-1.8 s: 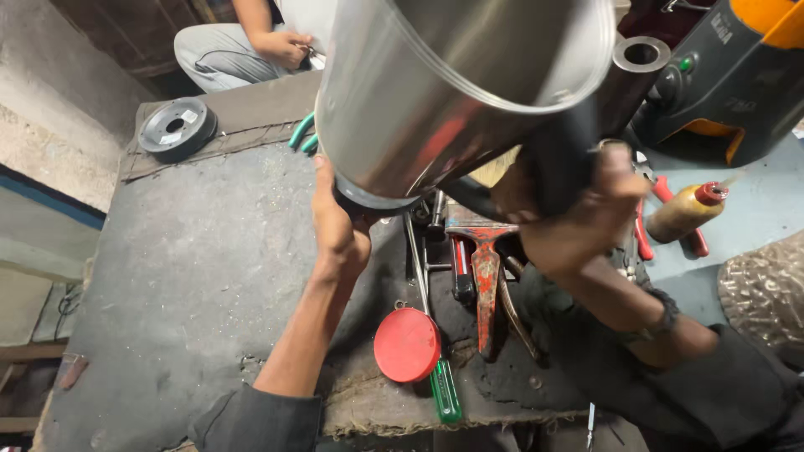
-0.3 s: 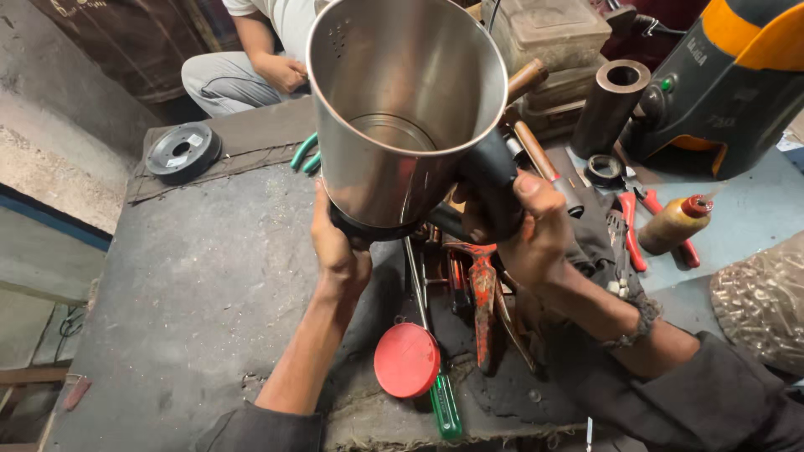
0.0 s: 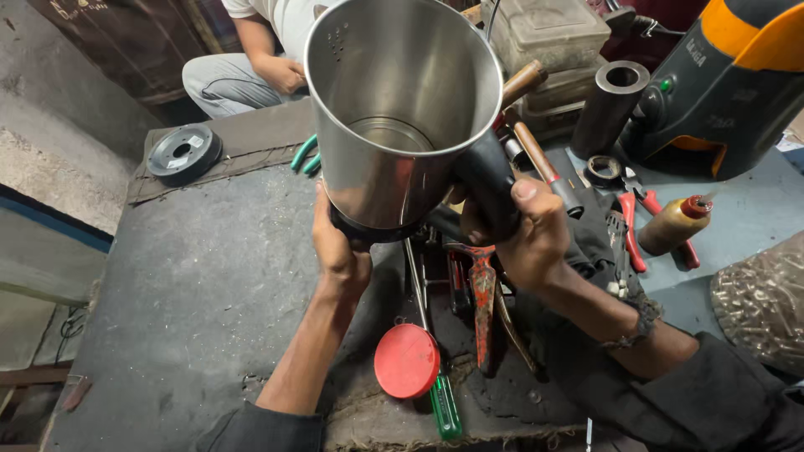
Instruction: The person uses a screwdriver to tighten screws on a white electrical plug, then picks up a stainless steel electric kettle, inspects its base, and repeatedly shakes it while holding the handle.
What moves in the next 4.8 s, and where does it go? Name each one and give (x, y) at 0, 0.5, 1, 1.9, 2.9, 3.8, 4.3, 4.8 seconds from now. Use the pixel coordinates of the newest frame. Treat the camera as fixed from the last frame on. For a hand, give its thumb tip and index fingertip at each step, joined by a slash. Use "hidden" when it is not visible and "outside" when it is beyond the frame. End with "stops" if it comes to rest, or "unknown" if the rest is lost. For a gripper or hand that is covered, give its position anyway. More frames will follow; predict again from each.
stainless steel kettle with black handle: (402, 123) (402, 125) (432, 113) (413, 124) (399, 128) (415, 127) (388, 131) (393, 132)
right hand: (528, 187)/(463, 184) (520, 180)/(464, 195) (553, 181)/(504, 177) (525, 180)/(480, 215) (517, 189)/(467, 202) (539, 165)/(492, 166) (527, 190)/(454, 200) (514, 193)/(459, 213)

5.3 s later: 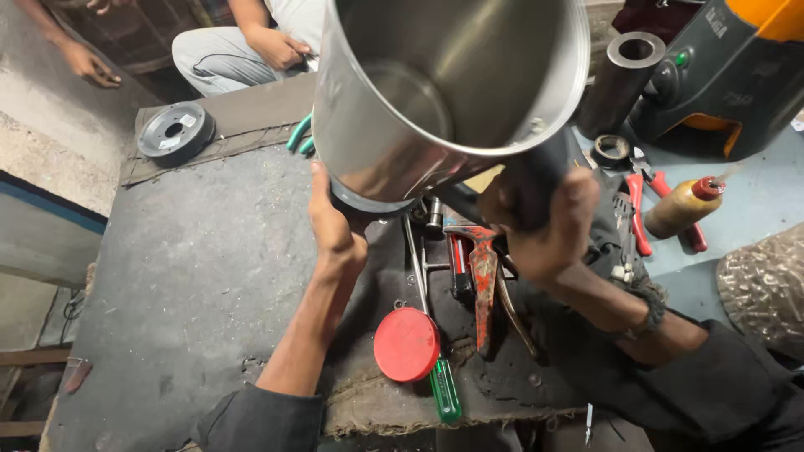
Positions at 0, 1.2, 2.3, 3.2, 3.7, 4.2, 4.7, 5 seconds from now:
stainless steel kettle with black handle: (437, 100) (404, 132) (396, 121) (397, 127) (392, 125) (408, 119) (442, 111) (424, 119)
round black kettle power base: (369, 205) (402, 207) (406, 223) (401, 224) (402, 225) (405, 223) (391, 211) (400, 218)
left hand: (311, 166)/(346, 153) (331, 155)/(379, 142) (324, 167)/(357, 148) (312, 170)/(343, 153) (316, 170)/(350, 152) (326, 166)/(364, 159) (321, 169)/(358, 157) (317, 166)/(356, 155)
right hand: (587, 181)/(508, 198) (489, 120)/(466, 166) (487, 174)/(472, 217) (519, 217)/(464, 221) (506, 205)/(458, 212) (522, 198)/(473, 208) (582, 185)/(534, 182) (537, 186)/(492, 214)

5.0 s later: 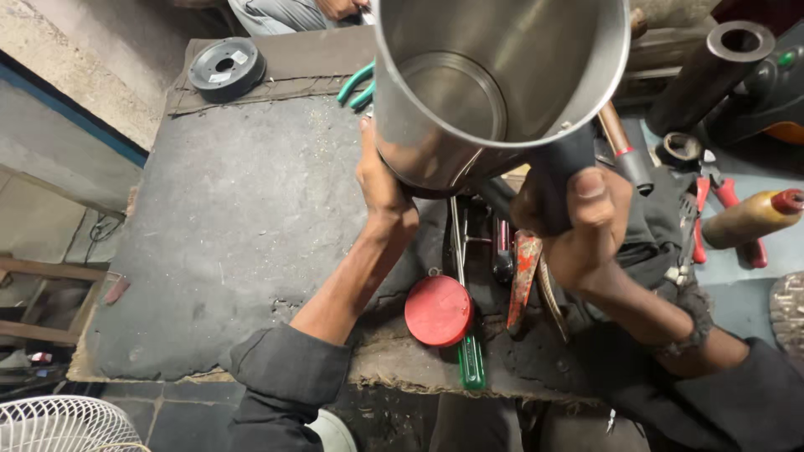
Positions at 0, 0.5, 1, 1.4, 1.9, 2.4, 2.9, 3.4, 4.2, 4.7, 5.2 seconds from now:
stainless steel kettle with black handle: (490, 88) (491, 89) (471, 89) (459, 84) (485, 72) (514, 60) (520, 74) (513, 79) (501, 77) (493, 59) (496, 66)
round black kettle power base: (433, 191) (420, 187) (419, 191) (422, 192) (415, 182) (406, 149) (426, 154) (421, 158) (407, 161) (423, 173) (406, 174)
left hand: (361, 125)/(399, 120) (355, 121)/(392, 114) (347, 117)/(396, 106) (350, 121)/(391, 107) (358, 127)/(398, 112) (379, 129)/(390, 119) (391, 125)/(404, 129) (387, 124)/(399, 129) (390, 124)/(383, 118) (381, 121)/(394, 134) (344, 121)/(389, 112)
right hand: (601, 173)/(538, 198) (615, 154)/(548, 172) (590, 162)/(530, 181) (580, 175)/(513, 178) (596, 148)/(530, 177) (681, 124)/(573, 182) (706, 128)/(583, 163) (680, 120)/(578, 175) (641, 144)/(542, 186) (594, 146)/(501, 167) (600, 151)/(529, 178)

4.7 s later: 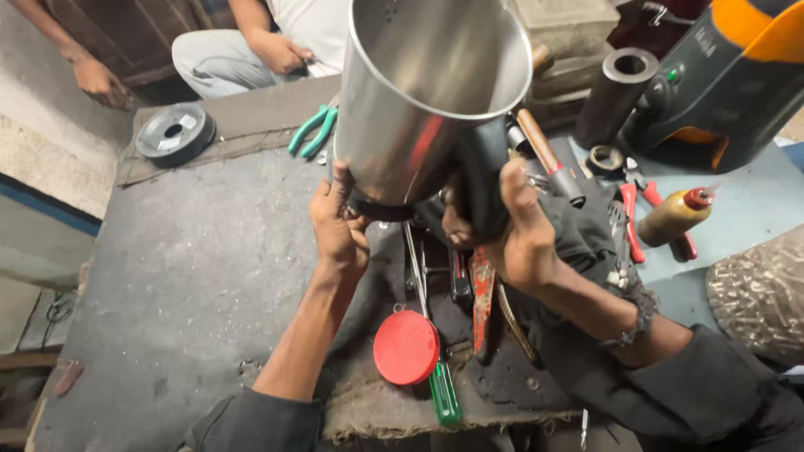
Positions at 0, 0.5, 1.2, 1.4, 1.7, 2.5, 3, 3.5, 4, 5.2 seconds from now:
stainless steel kettle with black handle: (425, 100) (429, 106) (410, 122) (409, 123) (412, 124) (431, 120) (488, 98) (444, 119) (423, 135) (399, 127)
round black kettle power base: (383, 208) (367, 211) (331, 227) (330, 227) (326, 225) (358, 214) (351, 180) (343, 209) (340, 232) (340, 235)
left hand: (334, 165)/(350, 174) (299, 169)/(343, 154) (384, 205)/(341, 154) (327, 197)/(338, 151) (388, 214)/(338, 155) (319, 186)/(359, 171) (320, 186)/(346, 154) (329, 179)/(351, 152) (347, 190)/(340, 161) (404, 194)/(353, 151)
right hand: (527, 167)/(451, 195) (534, 171)/(479, 202) (567, 156)/(503, 220) (563, 154)/(502, 219) (568, 155)/(505, 221) (590, 152)/(506, 162) (694, 149)/(569, 170) (608, 136)/(526, 191) (579, 175)/(502, 217) (547, 164)/(466, 217)

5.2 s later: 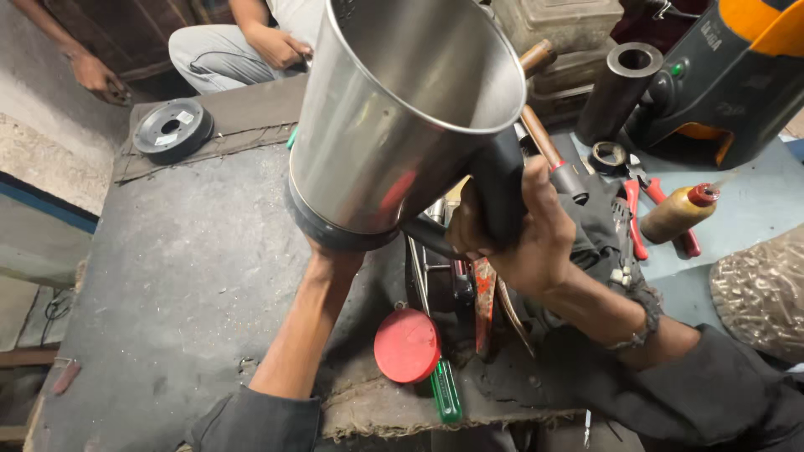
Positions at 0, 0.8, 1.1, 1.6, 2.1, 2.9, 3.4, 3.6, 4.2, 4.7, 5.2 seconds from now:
stainless steel kettle with black handle: (400, 123) (403, 117) (422, 116) (418, 125) (414, 132) (408, 112) (405, 114) (403, 116) (404, 113) (446, 78) (412, 109)
round black kettle power base: (339, 232) (329, 223) (335, 215) (323, 218) (318, 227) (323, 228) (321, 229) (320, 230) (323, 227) (329, 192) (332, 227)
left hand: (404, 190)/(353, 147) (335, 182)/(323, 152) (345, 175)/(319, 149) (376, 197)/(326, 154) (310, 186)/(325, 166) (327, 186)/(327, 163) (344, 200)/(326, 168) (339, 196)/(327, 167) (324, 183)/(327, 163) (313, 177)/(318, 155) (376, 197)/(325, 153)
right hand: (550, 160)/(467, 214) (469, 171)/(520, 108) (505, 146)/(513, 134) (498, 164)/(516, 133) (490, 165)/(519, 138) (475, 177)/(504, 137) (501, 173)/(509, 120) (539, 174)/(508, 121) (522, 143)/(494, 110) (560, 115)/(539, 133) (522, 141)/(500, 136)

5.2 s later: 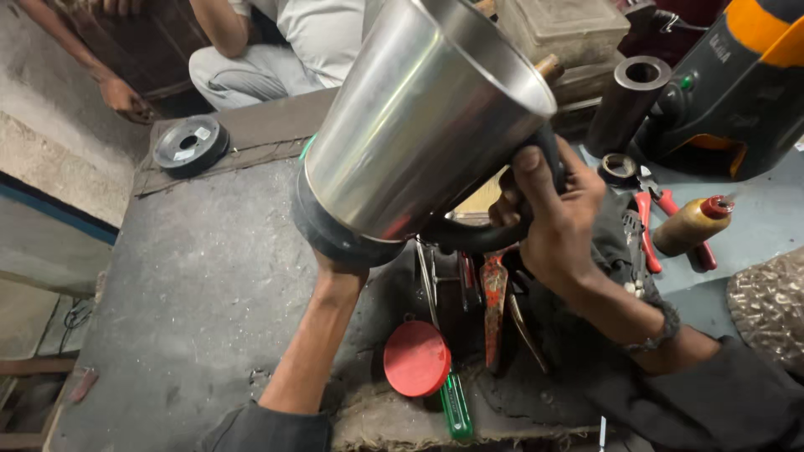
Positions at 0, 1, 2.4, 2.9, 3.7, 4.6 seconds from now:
left hand: (386, 209)/(336, 166) (357, 190)/(330, 171) (369, 208)/(329, 167) (324, 187)/(334, 167) (333, 201)/(334, 180) (371, 204)/(330, 166)
right hand: (530, 154)/(508, 149) (541, 147)/(528, 158) (499, 170)/(502, 135) (538, 148)/(520, 152) (496, 178)/(493, 170) (516, 162)/(505, 149)

